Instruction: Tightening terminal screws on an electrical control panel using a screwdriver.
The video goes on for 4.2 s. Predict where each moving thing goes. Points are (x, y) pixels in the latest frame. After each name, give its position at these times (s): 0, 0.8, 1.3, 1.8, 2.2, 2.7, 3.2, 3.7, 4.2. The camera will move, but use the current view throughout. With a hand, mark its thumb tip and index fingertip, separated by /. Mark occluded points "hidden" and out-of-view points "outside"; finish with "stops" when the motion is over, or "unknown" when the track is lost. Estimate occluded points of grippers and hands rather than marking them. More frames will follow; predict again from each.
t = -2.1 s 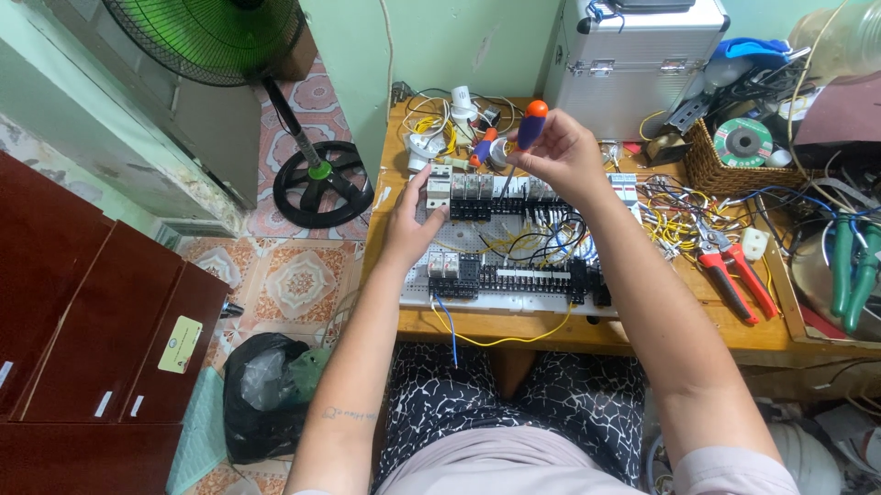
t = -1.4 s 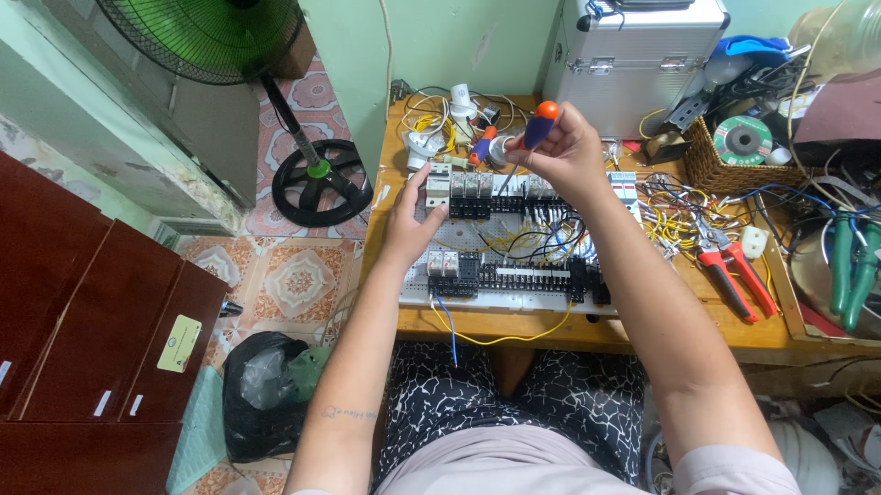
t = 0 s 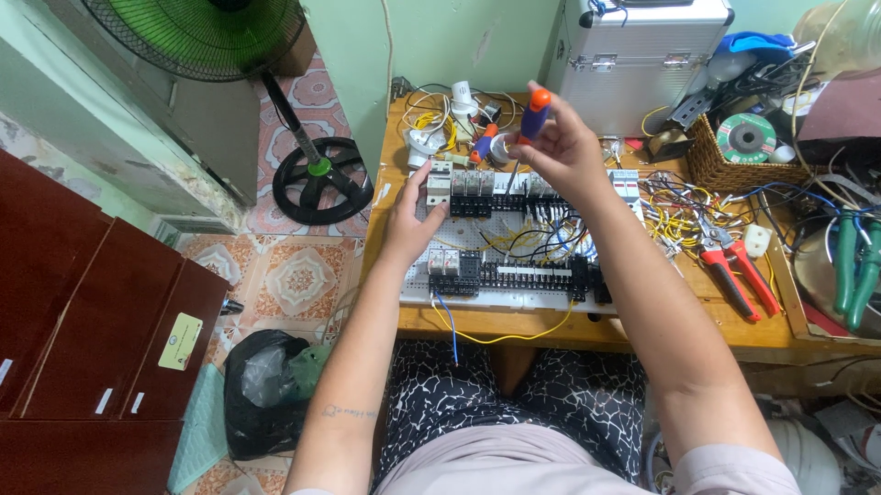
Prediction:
left hand: (445, 205)/(430, 162) (445, 204)/(431, 162) (444, 205)/(431, 162) (444, 205)/(429, 162) (445, 205)/(430, 162) (444, 206)/(430, 163) (440, 200)/(429, 161) (558, 117)/(554, 87) (536, 114)/(522, 78)
right hand: (516, 154)/(533, 87) (511, 145)/(517, 132) (513, 146)/(555, 69) (529, 139)/(545, 92) (516, 145)/(547, 88) (521, 143)/(547, 80) (506, 158)/(531, 92) (507, 144)/(531, 95) (539, 218)/(538, 178)

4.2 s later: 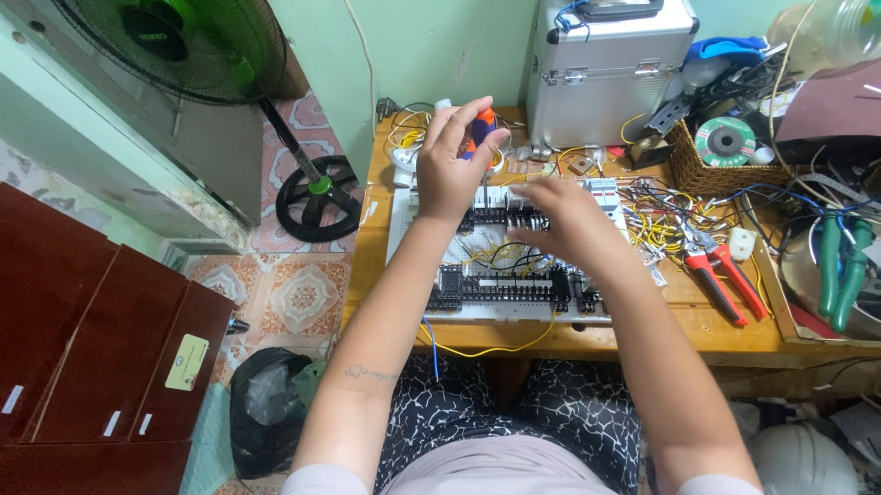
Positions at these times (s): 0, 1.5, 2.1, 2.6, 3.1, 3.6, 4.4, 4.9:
left hand: (501, 133)/(485, 99) (492, 127)/(485, 100) (497, 128)/(493, 102) (503, 128)/(498, 105) (501, 130)/(497, 106) (504, 128)/(499, 101) (516, 132)/(507, 104) (497, 135)/(494, 97)
right hand: (514, 232)/(511, 193) (429, 316)/(421, 290) (420, 284)/(422, 270) (424, 283)/(433, 278) (422, 286)/(429, 279) (420, 291)/(422, 271) (409, 307)/(398, 288) (404, 302)/(396, 285)

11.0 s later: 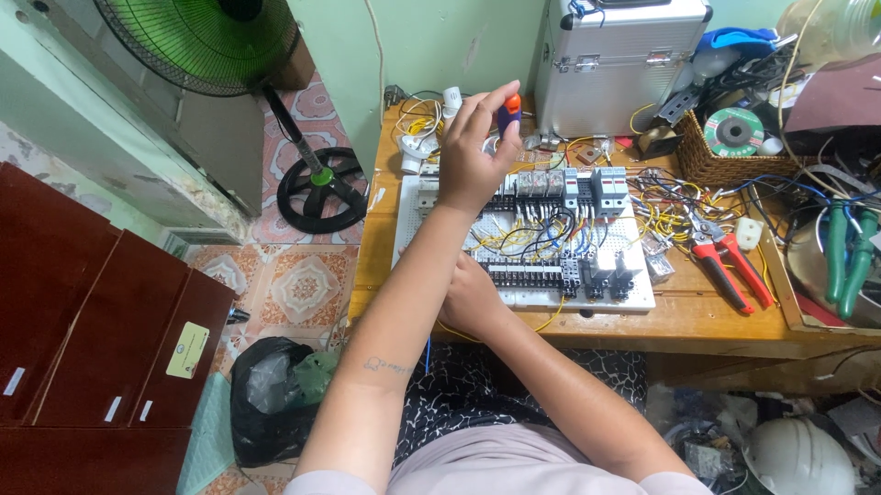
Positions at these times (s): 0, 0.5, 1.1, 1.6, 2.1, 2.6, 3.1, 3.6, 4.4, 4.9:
left hand: (511, 125)/(514, 89) (525, 126)/(518, 95) (540, 135)/(523, 89) (517, 128)/(513, 79) (531, 119)/(517, 87) (507, 117)/(510, 82) (509, 118)/(510, 84) (515, 118)/(512, 76) (500, 119)/(505, 84) (503, 117)/(504, 79)

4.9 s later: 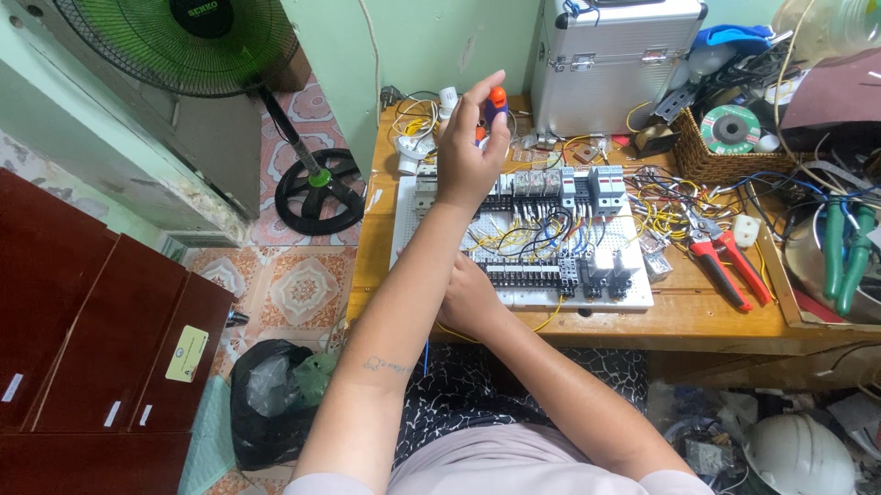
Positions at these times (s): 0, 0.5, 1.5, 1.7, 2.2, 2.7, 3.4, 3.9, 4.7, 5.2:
left hand: (499, 117)/(499, 79) (503, 118)/(507, 85) (515, 118)/(510, 88) (511, 120)/(509, 82) (517, 130)/(520, 82) (518, 124)/(514, 86) (523, 127)/(513, 78) (525, 127)/(509, 86) stops

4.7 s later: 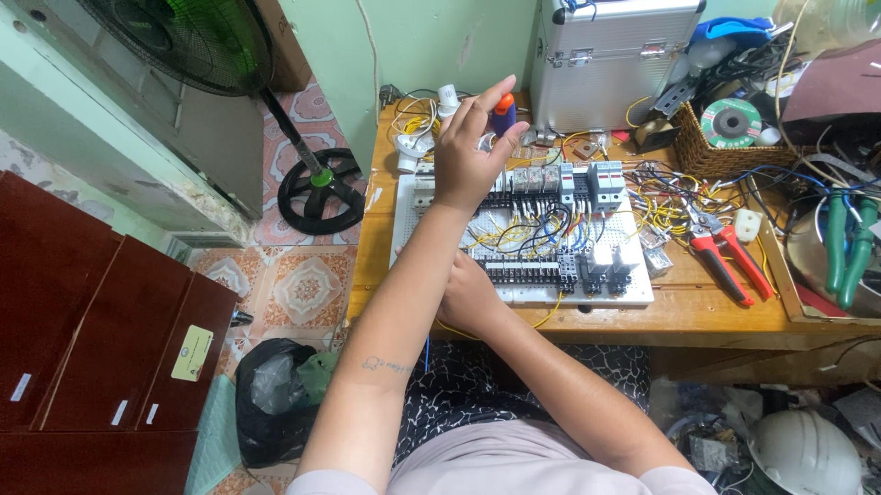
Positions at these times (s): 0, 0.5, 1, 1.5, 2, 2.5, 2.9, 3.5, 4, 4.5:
screwdriver with blue and orange handle: (502, 125) (503, 126) (502, 127) (502, 127) (496, 123) (502, 118) (515, 106) (516, 109) (513, 110) (508, 108)
left hand: (523, 124)/(510, 85) (523, 124)/(510, 84) (524, 126)/(509, 85) (524, 126)/(509, 85) (520, 122)/(497, 81) (534, 121)/(504, 75) (547, 108)/(516, 69) (548, 111)/(518, 72) (546, 111)/(515, 73) (539, 108)/(507, 71)

